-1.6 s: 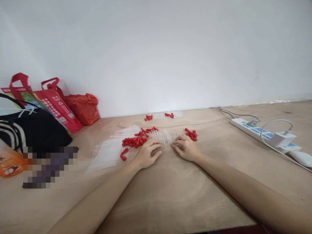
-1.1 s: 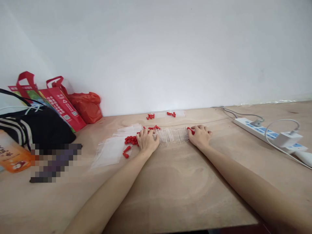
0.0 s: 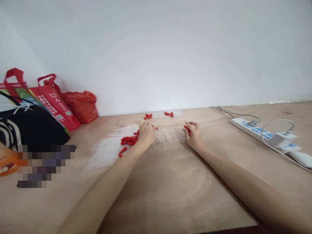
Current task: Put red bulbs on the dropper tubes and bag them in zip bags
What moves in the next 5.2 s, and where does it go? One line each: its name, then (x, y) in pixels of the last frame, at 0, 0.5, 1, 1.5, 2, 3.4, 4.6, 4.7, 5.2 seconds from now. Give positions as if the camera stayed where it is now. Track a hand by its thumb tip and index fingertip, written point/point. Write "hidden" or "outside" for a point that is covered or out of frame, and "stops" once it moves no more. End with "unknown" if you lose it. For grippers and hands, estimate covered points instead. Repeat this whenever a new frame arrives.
red rubber bulb: (187, 128) (173, 139) (170, 143) (171, 143) (170, 144) (170, 148) (171, 146) (171, 146) (173, 132)
clear dropper tube: (156, 131) (160, 141) (163, 143) (163, 143) (163, 145) (164, 148) (163, 146) (163, 146) (163, 138)
left hand: (153, 127)/(153, 129) (157, 144)/(161, 144) (159, 145)/(163, 145) (159, 146)/(163, 144) (160, 147)/(164, 144) (160, 148)/(166, 147) (160, 146)/(160, 148) (160, 147)/(160, 148) (163, 146)/(162, 140)
right hand: (185, 129)/(184, 124) (172, 141)/(168, 140) (169, 145)/(165, 142) (170, 145)/(165, 143) (169, 146)/(165, 144) (167, 150)/(166, 149) (168, 149)/(168, 148) (169, 148)/(169, 148) (168, 134)/(167, 134)

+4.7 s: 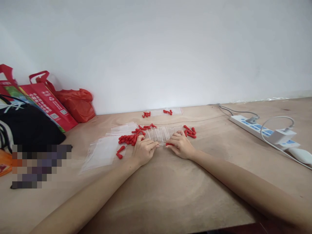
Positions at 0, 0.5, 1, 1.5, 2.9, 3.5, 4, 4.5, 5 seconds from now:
red rubber bulb: (170, 144) (171, 130) (194, 124) (192, 125) stops
clear dropper tube: (161, 145) (161, 136) (199, 131) stops
red rubber bulb: hidden hidden hidden hidden (175, 138) (175, 135) (170, 139) (169, 141) (169, 143)
clear dropper tube: hidden hidden hidden hidden hidden (156, 131) (162, 140) (162, 142) (162, 144)
left hand: (158, 145)/(159, 146) (161, 145)/(160, 139) (156, 144)/(156, 142) (154, 145)/(155, 142) (157, 129)/(153, 129) (156, 128)/(157, 129) (158, 142)/(159, 142) (159, 143)/(161, 144) (160, 146)/(163, 146)
right hand: (167, 147)/(167, 147) (166, 133)/(165, 132) (194, 127)/(195, 128) (195, 126)/(196, 126) (174, 140)/(176, 141) (175, 137)/(172, 136) (169, 141)/(164, 138) (168, 144)/(163, 141) (168, 145)/(164, 145)

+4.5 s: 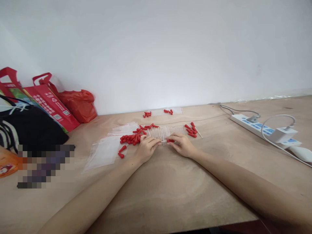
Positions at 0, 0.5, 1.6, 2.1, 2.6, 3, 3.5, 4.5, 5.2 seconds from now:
red rubber bulb: (170, 140) (170, 142) (170, 145) (171, 143) (170, 138) (182, 116) (193, 124) stops
clear dropper tube: (163, 142) (163, 143) (163, 145) (163, 145) (162, 142) (176, 130) (199, 131) hidden (201, 134)
red rubber bulb: hidden hidden hidden hidden hidden hidden hidden (195, 131) (175, 141)
left hand: (160, 143)/(162, 143) (161, 145)/(164, 145) (162, 146)/(164, 147) (163, 147)/(162, 145) (161, 144)/(161, 145) (160, 142)/(161, 140) (159, 141)/(160, 142) (155, 139)/(153, 138) (163, 129)/(155, 128)
right hand: (169, 143)/(164, 140) (169, 144)/(165, 144) (167, 148)/(166, 147) (169, 146)/(167, 143) (169, 143)/(170, 135) (180, 120)/(178, 115) (196, 125)/(198, 118) (189, 134)/(194, 136) (174, 143)/(178, 143)

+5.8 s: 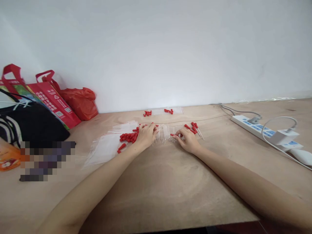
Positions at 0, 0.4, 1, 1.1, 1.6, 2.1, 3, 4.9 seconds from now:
red rubber bulb: (175, 135) (168, 139) (169, 142) (169, 143) (170, 145) (169, 146) (191, 115) hidden
clear dropper tube: (157, 131) (160, 140) (163, 142) (163, 143) (163, 145) (162, 146) (191, 130) hidden
left hand: (157, 130)/(156, 131) (155, 141)/(158, 141) (154, 143)/(161, 143) (153, 144)/(161, 144) (154, 145)/(161, 145) (156, 146)/(162, 147) (160, 143)/(160, 139) (162, 128)/(158, 129)
right hand: (174, 137)/(176, 138) (169, 141)/(165, 140) (168, 144)/(165, 144) (168, 145)/(165, 145) (167, 148)/(166, 148) (166, 149)/(166, 149) (188, 117)/(187, 119) (182, 130)/(183, 128)

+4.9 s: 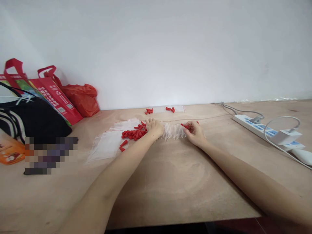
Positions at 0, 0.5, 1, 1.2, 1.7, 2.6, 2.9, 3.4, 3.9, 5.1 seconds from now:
red rubber bulb: (185, 126) (172, 136) (171, 138) (172, 138) (171, 140) (171, 142) (170, 143) (172, 132) (196, 114) (193, 122)
clear dropper tube: (162, 130) (162, 136) (163, 138) (164, 139) (164, 141) (164, 143) (164, 144) (164, 137) (200, 128) hidden
left hand: (163, 126)/(159, 127) (152, 139)/(157, 139) (155, 140)/(161, 139) (158, 141)/(162, 140) (157, 143)/(163, 142) (157, 143)/(163, 144) (158, 144)/(163, 144) (163, 141)/(165, 140) (161, 140)/(161, 137) (159, 135)/(156, 133)
right hand: (184, 128)/(184, 126) (172, 139)/(168, 137) (170, 141)/(167, 140) (170, 142)/(167, 141) (170, 143)/(167, 144) (168, 146)/(168, 145) (167, 147)/(166, 145) (167, 136)/(169, 132) (194, 116)/(195, 115) (192, 129)/(193, 133)

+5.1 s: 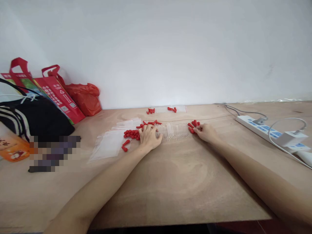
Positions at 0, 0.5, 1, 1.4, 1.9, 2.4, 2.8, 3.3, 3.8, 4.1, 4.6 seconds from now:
red rubber bulb: (196, 131) (197, 129) (188, 128) (174, 137) (174, 139) (174, 141) (175, 142) (174, 144) (175, 133) (197, 113) (199, 123)
clear dropper tube: hidden hidden (166, 128) (165, 137) (166, 139) (167, 142) (167, 144) (167, 145) (166, 139) (199, 129) (203, 131)
left hand: (162, 135)/(158, 133) (172, 128)/(166, 128) (167, 125)/(166, 126) (159, 138)/(160, 139) (162, 140)/(164, 140) (158, 141)/(165, 142) (158, 142)/(166, 144) (161, 144)/(167, 145) (167, 142)/(169, 140) (160, 139)/(161, 135) (160, 140)/(154, 134)
right hand: (194, 129)/(195, 133) (195, 126)/(195, 129) (187, 130)/(185, 126) (175, 141)/(169, 140) (173, 142)/(170, 140) (173, 143)/(170, 144) (172, 146)/(170, 145) (170, 147)/(169, 147) (170, 137)/(172, 134) (195, 116)/(193, 112) (199, 123)/(203, 120)

